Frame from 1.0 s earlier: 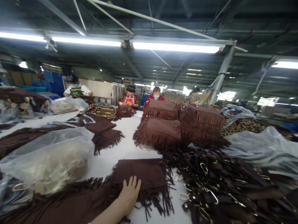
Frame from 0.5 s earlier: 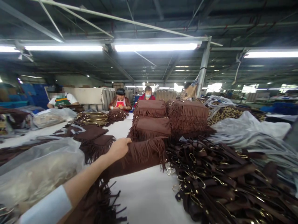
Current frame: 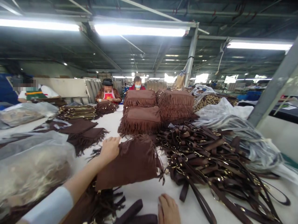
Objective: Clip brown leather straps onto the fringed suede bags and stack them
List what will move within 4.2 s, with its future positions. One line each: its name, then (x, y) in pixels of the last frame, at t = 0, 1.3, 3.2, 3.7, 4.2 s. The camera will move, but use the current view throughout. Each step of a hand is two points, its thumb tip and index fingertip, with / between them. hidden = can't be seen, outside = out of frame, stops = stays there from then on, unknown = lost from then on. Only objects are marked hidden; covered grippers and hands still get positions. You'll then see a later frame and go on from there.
brown fringed suede bag: (127, 165) (122, 170) (122, 169) (120, 167) (119, 173)
brown leather strap with gold clasps: (137, 216) (137, 216) (126, 222) hidden hidden
left hand: (119, 151)/(123, 144) (127, 180)/(126, 178) (158, 207)/outside (144, 180)/(151, 171) (145, 185)/(149, 180)

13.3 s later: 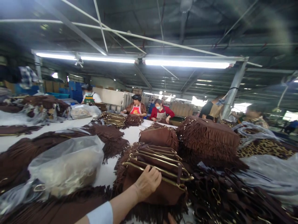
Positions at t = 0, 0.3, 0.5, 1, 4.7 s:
brown fringed suede bag: (158, 188) (148, 199) outside outside hidden
left hand: (157, 178)/(161, 173) (151, 198)/(156, 193) outside outside outside

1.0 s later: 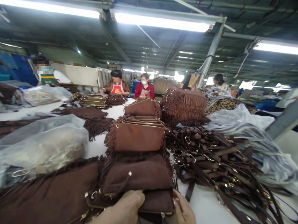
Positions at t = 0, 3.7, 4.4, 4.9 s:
brown fringed suede bag: (137, 175) (140, 181) (139, 181) (141, 183)
brown leather strap with gold clasps: hidden outside (176, 213) hidden
left hand: (129, 216)/(142, 209) (172, 216)/(175, 216) (170, 209)/(172, 215) outside/(166, 213)
right hand: (174, 201)/(170, 193) outside (179, 217)/(177, 217) (176, 221)/(174, 206)

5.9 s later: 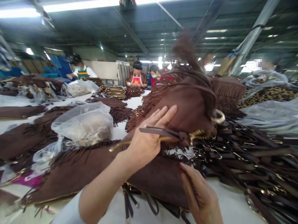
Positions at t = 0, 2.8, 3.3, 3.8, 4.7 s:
brown fringed suede bag: (179, 109) (84, 170) stops
brown fringed suede bag: (156, 177) (156, 177) (156, 177) (152, 167) (151, 165)
brown leather strap with gold clasps: hidden outside outside (196, 217) outside
left hand: (159, 131)/(172, 114) (181, 206)/(187, 210) (179, 210)/(184, 217) (178, 197)/(180, 190) (174, 182)/(176, 186)

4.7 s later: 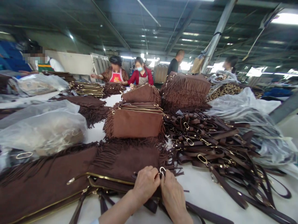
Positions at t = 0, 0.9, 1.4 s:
left hand: (154, 174)/(156, 178) (154, 174)/(155, 180) (155, 182)/(155, 178)
right hand: (167, 179)/(162, 176) (165, 179)/(160, 176) (167, 187)/(166, 183)

